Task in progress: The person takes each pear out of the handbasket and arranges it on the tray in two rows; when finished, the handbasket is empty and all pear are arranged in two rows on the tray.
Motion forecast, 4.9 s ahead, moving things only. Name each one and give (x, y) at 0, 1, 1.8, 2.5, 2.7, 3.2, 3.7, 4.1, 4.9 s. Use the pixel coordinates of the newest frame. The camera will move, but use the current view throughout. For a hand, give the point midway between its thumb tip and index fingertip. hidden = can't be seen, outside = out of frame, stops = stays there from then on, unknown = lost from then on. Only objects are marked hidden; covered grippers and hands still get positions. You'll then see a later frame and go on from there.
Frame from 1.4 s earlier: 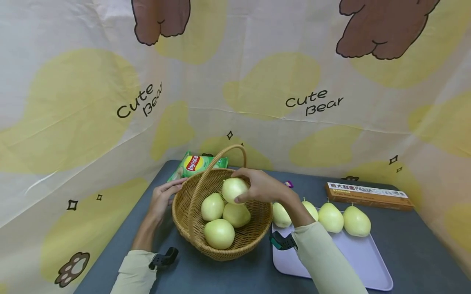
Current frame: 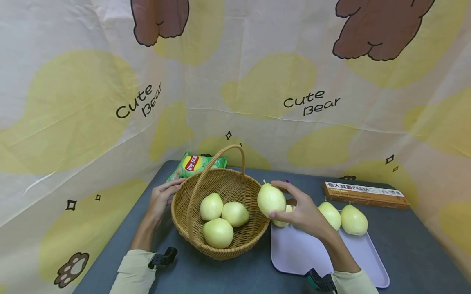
pale yellow pear: (272, 201) (289, 217) (290, 230) (287, 238) (286, 240) (285, 246) (284, 249) stops
right hand: (268, 199) (283, 214) (284, 226) (282, 236) (281, 238) (281, 244) (282, 244) (282, 246) (285, 242)

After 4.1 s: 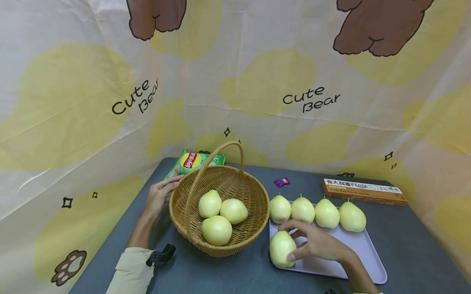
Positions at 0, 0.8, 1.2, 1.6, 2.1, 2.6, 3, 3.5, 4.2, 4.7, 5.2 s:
right hand: (281, 243) (284, 240) (285, 236) (288, 231) (287, 223) (276, 213) (265, 207) (253, 199) (233, 187) (223, 178) (218, 175)

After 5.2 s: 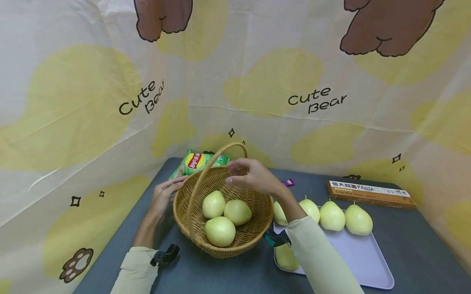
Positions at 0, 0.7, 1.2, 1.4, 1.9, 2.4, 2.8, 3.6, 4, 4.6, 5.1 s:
pale yellow pear: (213, 204) (213, 204) (213, 204) (213, 204) (213, 204) (213, 204) (211, 205) (211, 205) (210, 201) (212, 191) (220, 189)
right hand: (222, 176) (217, 175) (214, 182) (214, 184) (214, 193) (210, 196) (207, 198) (206, 202) (206, 197) (209, 185) (215, 182)

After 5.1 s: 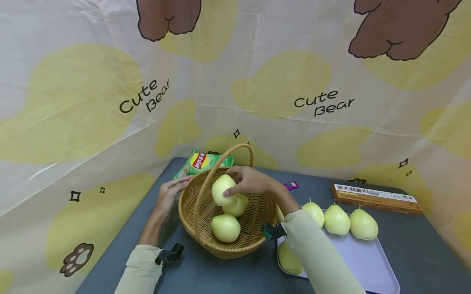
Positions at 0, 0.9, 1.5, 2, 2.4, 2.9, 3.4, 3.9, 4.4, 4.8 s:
pale yellow pear: (224, 190) (253, 200) (276, 211) (292, 219) (304, 227) (315, 234) (320, 241) (322, 248) stops
right hand: (220, 183) (251, 191) (277, 203) (294, 212) (307, 219) (319, 227) (323, 233) (323, 238) (322, 242) (322, 242)

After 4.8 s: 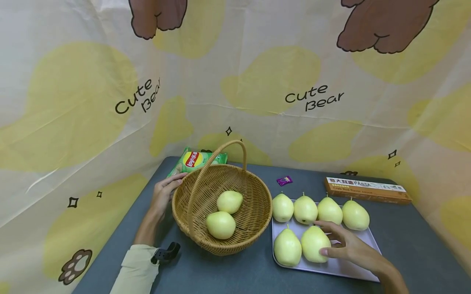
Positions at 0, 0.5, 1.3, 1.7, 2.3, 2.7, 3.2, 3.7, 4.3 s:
pale yellow pear: (316, 244) (318, 249) (317, 251) (315, 251) stops
right hand: (316, 235) (314, 239) (318, 241) (316, 243) (317, 241) (319, 237) (316, 226) (300, 214) (271, 201)

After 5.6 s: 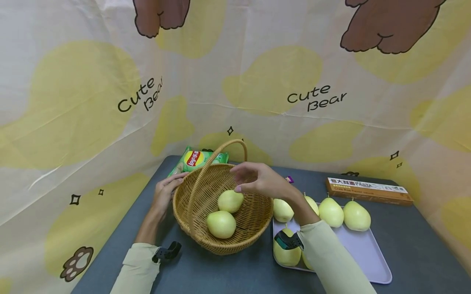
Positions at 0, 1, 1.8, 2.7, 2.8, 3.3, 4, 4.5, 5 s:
pale yellow pear: (222, 224) (222, 224) (222, 224) (222, 224) (222, 224) (221, 226) (221, 226) (220, 223) (221, 213)
right hand: (230, 182) (215, 184) (211, 199) (206, 213) (206, 215) (212, 222) (213, 227) (211, 224) (211, 214)

